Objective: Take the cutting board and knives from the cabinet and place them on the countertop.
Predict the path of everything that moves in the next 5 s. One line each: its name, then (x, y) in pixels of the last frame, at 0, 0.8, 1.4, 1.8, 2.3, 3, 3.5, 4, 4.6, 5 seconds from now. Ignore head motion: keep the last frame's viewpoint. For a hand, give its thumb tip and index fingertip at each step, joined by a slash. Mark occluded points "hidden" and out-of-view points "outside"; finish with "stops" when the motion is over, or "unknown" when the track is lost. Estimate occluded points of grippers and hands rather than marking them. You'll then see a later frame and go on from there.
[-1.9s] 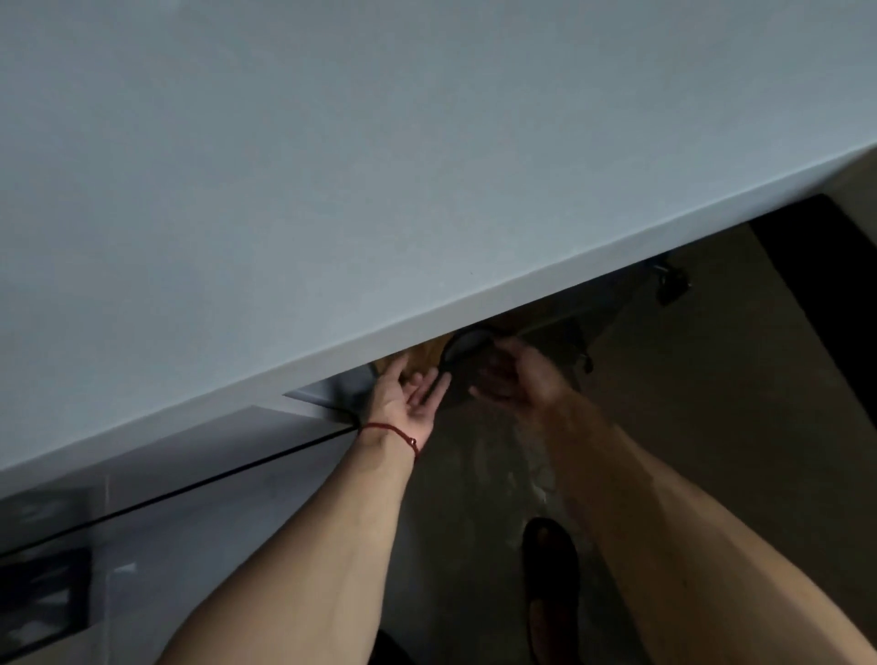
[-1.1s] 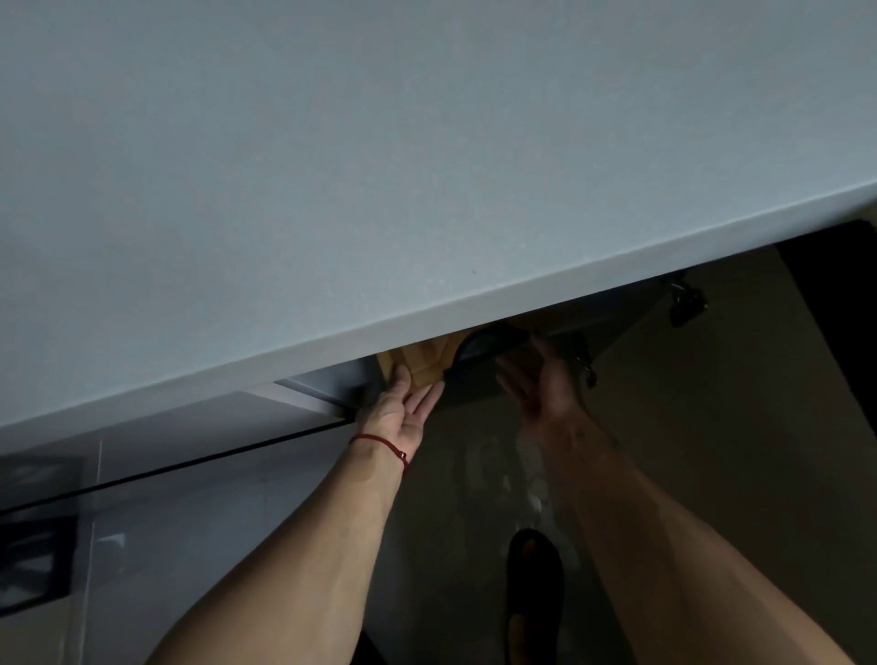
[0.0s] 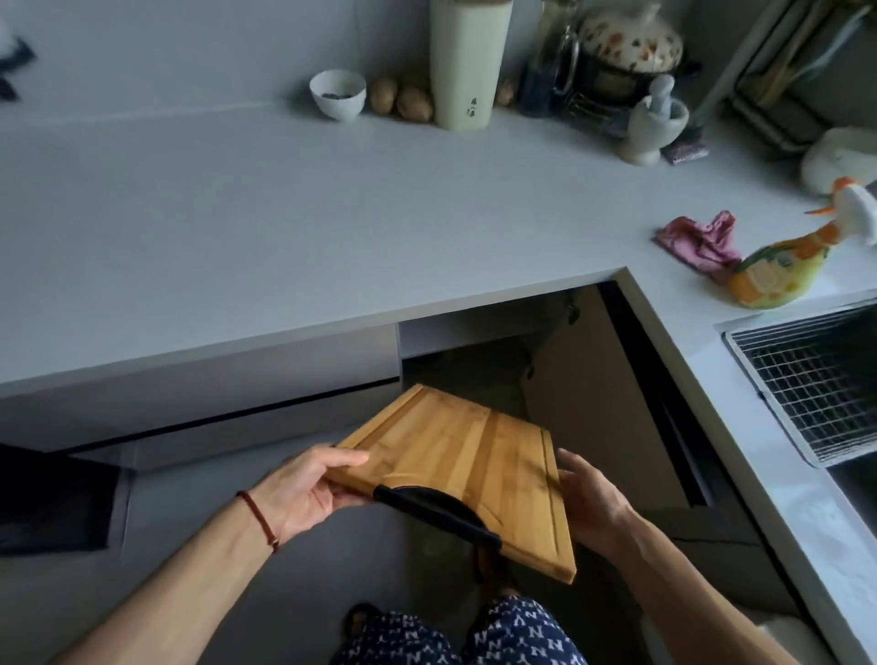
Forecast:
bamboo cutting board: (463, 463) (393, 289) (343, 261) (345, 271) (341, 273) (326, 269) stops
cabinet door: (610, 404) (610, 404) (610, 404) (610, 404) (610, 404) (610, 404) (606, 415) (587, 393) (517, 352) (506, 336)
left hand: (370, 465)/(378, 458) (227, 289)/(246, 279) (226, 282)/(210, 260) (223, 280)/(219, 275) (243, 302)/(206, 281) (320, 269)/(316, 225) (506, 360)/(544, 334) (621, 426)/(625, 418) (451, 391)/(448, 379) (401, 350)/(397, 329)
right hand: (558, 455)/(535, 480) (418, 347)/(432, 329) (381, 287)/(388, 313) (426, 248)/(437, 252) (425, 254)/(439, 249) (479, 266)/(477, 261) (673, 454)/(680, 445) (649, 461)/(653, 464) (457, 379)/(465, 388) (438, 339)/(429, 328)

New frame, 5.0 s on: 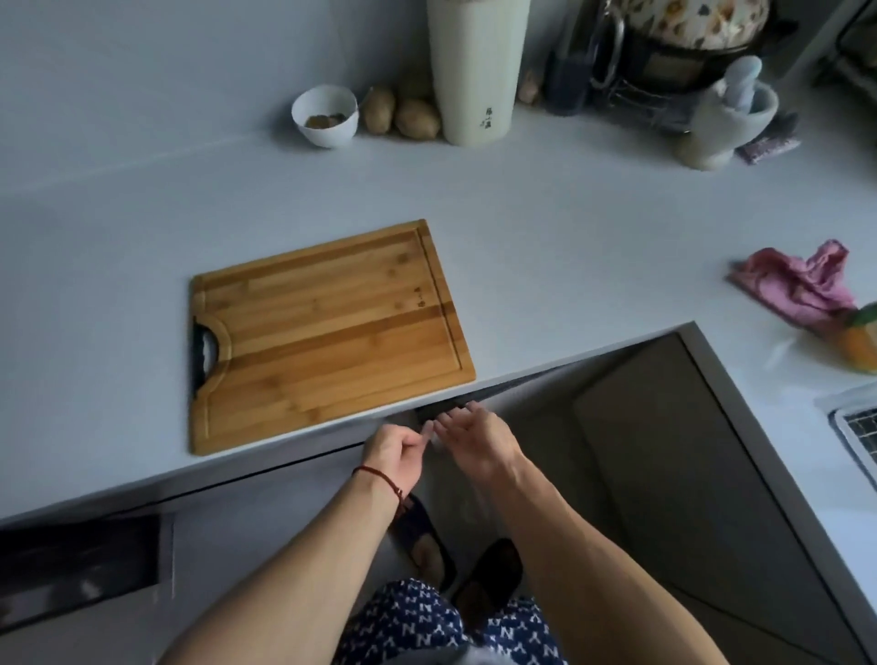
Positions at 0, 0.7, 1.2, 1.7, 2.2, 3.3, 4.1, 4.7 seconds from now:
cabinet door: (541, 398) (551, 383) (513, 392) hidden hidden hidden hidden hidden
white-handled cleaver: outside outside outside outside outside outside (485, 231) (487, 274)
left hand: (419, 446)/(413, 422) (435, 444)/(450, 426) (485, 229)/(492, 224) (501, 10)/(476, 2) outside outside (467, 322)/(468, 285) (420, 335)/(414, 301)
right hand: (462, 421)/(451, 409) (470, 410)/(454, 408) (555, 267)/(539, 264) (549, 54)/(536, 47) (546, 9)/outside outside (490, 250)/(489, 278) (508, 289)/(506, 311)

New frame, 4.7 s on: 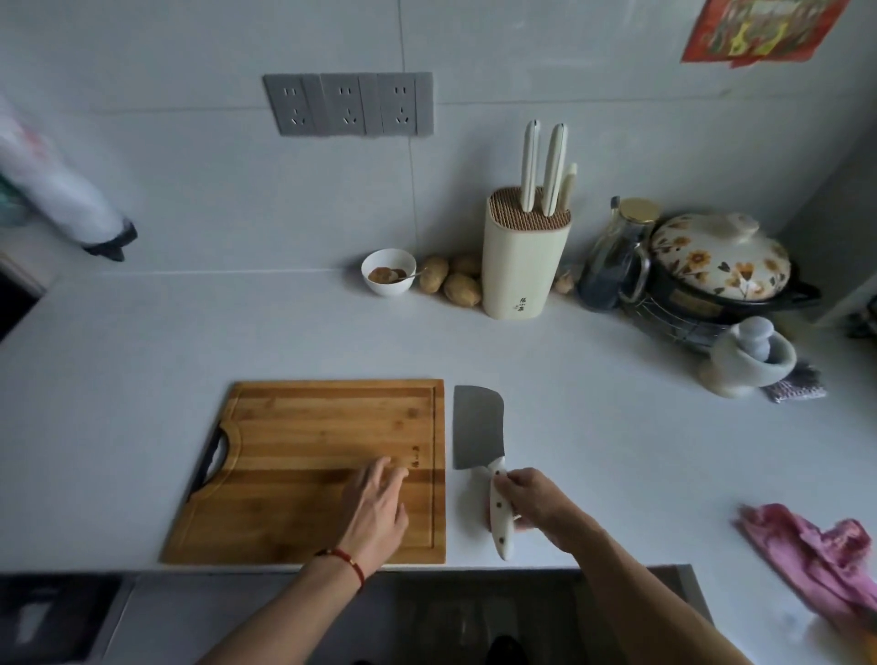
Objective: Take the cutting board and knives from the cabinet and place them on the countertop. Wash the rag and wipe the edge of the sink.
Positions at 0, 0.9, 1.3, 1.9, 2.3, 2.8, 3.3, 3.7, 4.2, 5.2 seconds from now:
left hand: (403, 500)/(408, 462) (419, 509)/(417, 462) (423, 523)/(417, 466) (456, 509)/(456, 483) (581, 575)/(607, 566) outside outside outside unknown
right hand: (499, 474)/(495, 493) (485, 479)/(497, 490) (485, 481)/(507, 483) (531, 504)/(533, 491) (631, 620)/(638, 598) outside outside outside unknown

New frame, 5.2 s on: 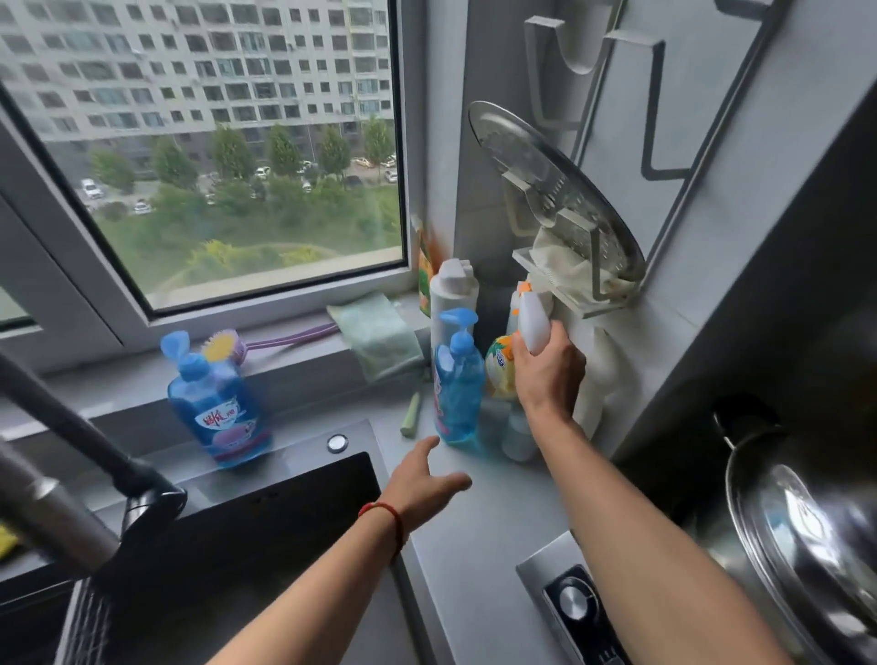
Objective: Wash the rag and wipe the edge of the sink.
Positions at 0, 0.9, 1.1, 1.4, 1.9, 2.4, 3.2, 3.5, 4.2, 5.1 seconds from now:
yellow spray bottle with white and orange nozzle: (513, 350) (492, 381) (494, 374) (504, 385) stops
pink rag: outside outside outside outside outside outside (161, 657) (212, 647) outside outside
left hand: (464, 479)/(437, 435) (424, 472)/(427, 461) (400, 500)/(404, 483) (282, 592)/(291, 564) outside outside (131, 645)/(159, 625) (184, 633)/(215, 607) (206, 664)/(209, 663) (205, 626)/(232, 638)
right hand: (516, 332)/(536, 336) (508, 363)/(513, 343) (509, 372)/(514, 354) (429, 449)/(419, 450) outside outside (148, 530)/(151, 505) (191, 544)/(197, 521) (300, 651)/outside (280, 655)/outside

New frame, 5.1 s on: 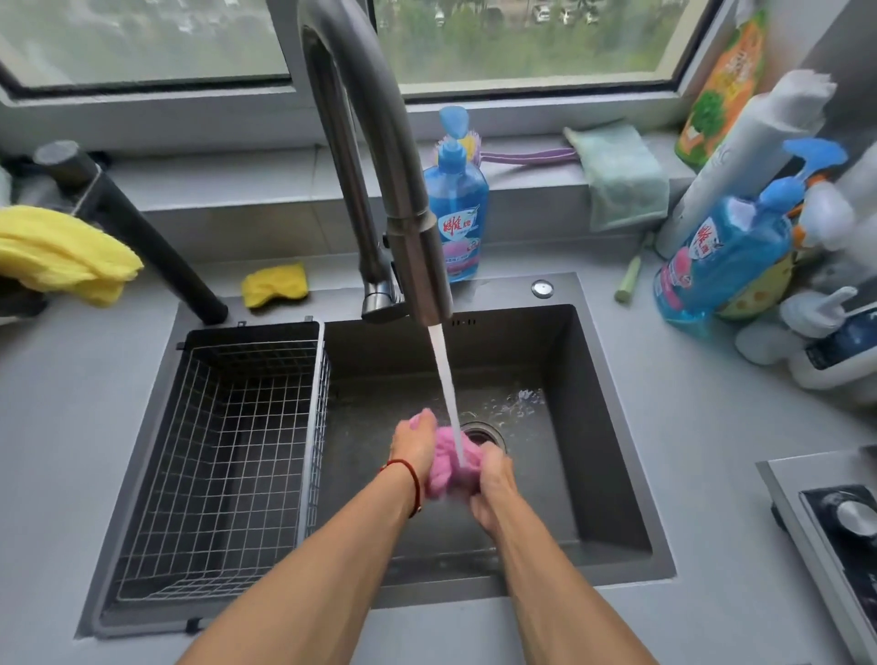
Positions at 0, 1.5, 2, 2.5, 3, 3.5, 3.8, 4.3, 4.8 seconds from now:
pink rag: (452, 461) (479, 425) (463, 461) (473, 460) (484, 428) (436, 454) (459, 447) (477, 439) (450, 449)
left hand: (427, 410)/(441, 428) (452, 422)/(469, 435) (433, 410)/(458, 427) (447, 426)/(469, 443) (456, 439)/(459, 450) (422, 407)/(441, 429) (421, 375)/(431, 383) (412, 356)/(428, 305) (405, 440)/(411, 426)
right hand: (479, 454)/(454, 464) (456, 415)/(448, 439) (472, 441)/(452, 450) (495, 437)/(481, 444) (465, 428)/(455, 438) (453, 409)/(413, 437) (453, 402)/(432, 413) (473, 385)/(475, 406) (488, 428)/(497, 424)

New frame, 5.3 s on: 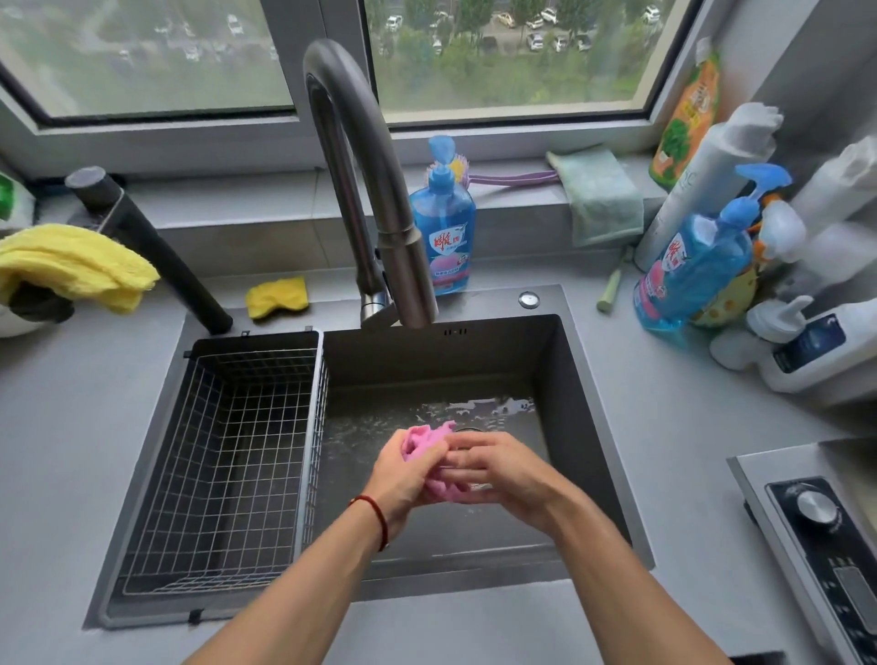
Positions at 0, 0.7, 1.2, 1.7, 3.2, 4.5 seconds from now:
pink rag: (429, 457) (464, 465) (446, 454) (446, 462) (473, 469) (470, 439)
left hand: (453, 444)/(441, 439) (444, 503)/(449, 490) (431, 444)/(433, 437) (444, 495)/(443, 492) (464, 431)/(459, 429) (472, 448)/(459, 440)
right hand: (455, 467)/(431, 452) (475, 426)/(473, 435) (439, 485)/(449, 480) (459, 479)/(458, 450) (445, 492)/(423, 470) (468, 461)/(482, 452)

